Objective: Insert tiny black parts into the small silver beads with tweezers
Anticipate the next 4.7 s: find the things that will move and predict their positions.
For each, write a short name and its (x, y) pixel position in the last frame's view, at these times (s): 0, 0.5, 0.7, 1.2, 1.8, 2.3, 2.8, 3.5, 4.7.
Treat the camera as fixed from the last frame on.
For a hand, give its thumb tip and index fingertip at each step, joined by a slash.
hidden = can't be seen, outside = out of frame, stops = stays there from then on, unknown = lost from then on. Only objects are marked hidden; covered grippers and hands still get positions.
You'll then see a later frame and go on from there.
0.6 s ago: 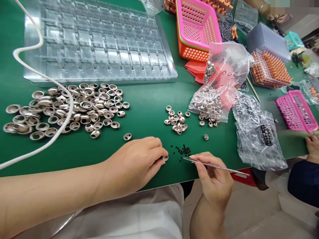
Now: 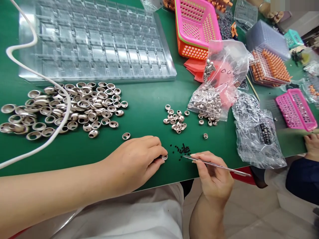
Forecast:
metal tweezers: (217, 166) (215, 167) (215, 168) (209, 174) (199, 174) (199, 176) (199, 177) (204, 158) (208, 167)
right hand: (197, 161)/(199, 158) (195, 162)/(198, 159) (195, 163)/(197, 159) (187, 167)/(190, 164) (178, 166)/(176, 163) (178, 166)/(176, 163) (177, 166)/(176, 163) (198, 164)/(224, 146) (199, 162)/(191, 163)

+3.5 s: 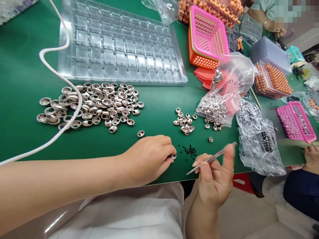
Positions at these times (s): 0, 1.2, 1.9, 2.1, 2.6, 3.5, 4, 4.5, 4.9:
metal tweezers: (211, 159) (217, 165) (220, 165) (212, 168) (192, 188) (194, 191) (192, 201) (193, 211) (195, 209)
small silver bead: (173, 156) (174, 156) (175, 157) (179, 158) (180, 168) (180, 173) (181, 178) (181, 181) (183, 178)
left hand: (170, 156)/(173, 157) (170, 157)/(173, 158) (172, 158)/(175, 158) (175, 161)/(179, 160) (176, 170)/(183, 172) (178, 173)/(183, 176) (178, 176)/(183, 183) (176, 178)/(183, 186) (178, 179)/(186, 183)
right hand: (205, 164)/(230, 148) (209, 160)/(202, 161) (209, 160)/(205, 155) (196, 164)/(195, 162) (185, 175)/(180, 171) (189, 185)/(177, 177) (193, 198)/(178, 184) (195, 204)/(179, 189) (193, 196)/(182, 185)

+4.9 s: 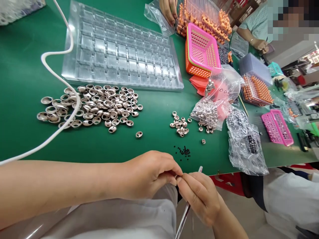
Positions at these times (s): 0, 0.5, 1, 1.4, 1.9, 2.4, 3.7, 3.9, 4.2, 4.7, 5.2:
metal tweezers: (188, 204) (188, 188) (214, 167) (212, 173) (204, 171) (210, 176) (210, 176) (211, 175) (207, 173) (214, 178) (219, 178)
small silver bead: (177, 177) (176, 163) (168, 158) (168, 159) (170, 160) (173, 158) (174, 151) (174, 151) (172, 155) stops
left hand: (174, 177)/(180, 181) (173, 164)/(177, 165) (164, 158)/(166, 160) (165, 161)/(165, 161) (167, 163)/(167, 160) (172, 157)/(173, 157) (172, 152)/(178, 150) (172, 152)/(178, 151) (171, 153)/(174, 155) (171, 153)/(176, 153) (170, 153)/(174, 156)
right hand: (187, 193)/(177, 183) (181, 169)/(178, 164) (214, 166)/(198, 161) (214, 172)/(210, 157) (207, 168)/(201, 160) (211, 173)/(205, 167) (211, 170)/(206, 164) (210, 169)/(205, 163) (207, 167)/(202, 162) (212, 172)/(207, 166) (218, 172)/(215, 162)

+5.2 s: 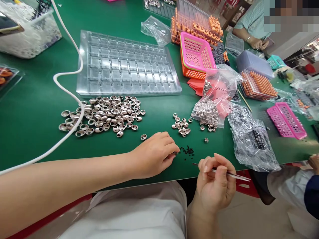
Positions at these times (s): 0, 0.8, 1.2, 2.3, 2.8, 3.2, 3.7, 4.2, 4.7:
metal tweezers: (221, 172) (217, 169) (221, 172) (201, 173) (202, 177) (205, 173) (205, 169) (219, 170) (200, 174)
small silver bead: (175, 153) (177, 155) (177, 155) (175, 156) (175, 156) (175, 154) (174, 154) (176, 149) (175, 146)
left hand: (173, 153)/(178, 155) (177, 158)/(179, 157) (176, 156)/(179, 156) (176, 156)/(177, 157) (175, 156)/(177, 157) (174, 154)/(176, 155) (173, 153)/(175, 155) (175, 150)/(176, 150) (172, 148)/(174, 147)
right hand: (221, 166)/(217, 157) (213, 162)/(209, 155) (223, 168)/(214, 160) (204, 177)/(194, 169) (205, 183)/(193, 170) (209, 176)/(198, 168) (205, 167)/(196, 165) (229, 172)/(214, 167) (202, 161)/(216, 147)

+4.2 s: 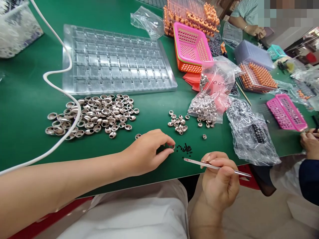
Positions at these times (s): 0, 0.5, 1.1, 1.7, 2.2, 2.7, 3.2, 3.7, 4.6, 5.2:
metal tweezers: (217, 168) (198, 172) (236, 163) (226, 168) (217, 170) (202, 169) (197, 166) (198, 166) (197, 167) (196, 169)
small silver bead: (172, 147) (171, 145) (167, 153) (166, 153) (165, 153) (167, 147) stops
left hand: (171, 149)/(173, 148) (168, 146)/(171, 145) (162, 154)/(163, 157) (164, 166)/(165, 173) (163, 154)/(164, 158) (164, 147)/(166, 148) stops
right hand: (227, 169)/(212, 165) (199, 159)/(213, 144) (219, 149)/(210, 141) (206, 161)/(199, 156) (197, 162)/(196, 158) (181, 164)/(180, 159) (178, 162)/(175, 157) (179, 161)/(176, 156) (178, 162)/(175, 157) (179, 162)/(171, 160)

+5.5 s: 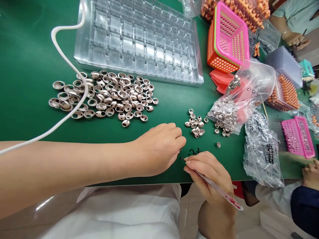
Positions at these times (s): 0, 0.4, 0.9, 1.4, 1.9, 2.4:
metal tweezers: (212, 184) (214, 178) (215, 178) (228, 183) (224, 180) (230, 177)
small silver bead: (180, 150) (180, 150) (181, 150) (181, 156) (181, 157) (183, 162)
left hand: (176, 148)/(176, 151) (175, 149)/(176, 151) (176, 148)/(176, 151) (179, 157)/(177, 157) (182, 158)/(180, 157) (183, 163)/(181, 164)
right hand: (191, 169)/(186, 168) (190, 167)/(187, 164) (190, 166)/(190, 163) (197, 164)/(203, 164) (196, 163)/(201, 163) (203, 163)/(210, 163)

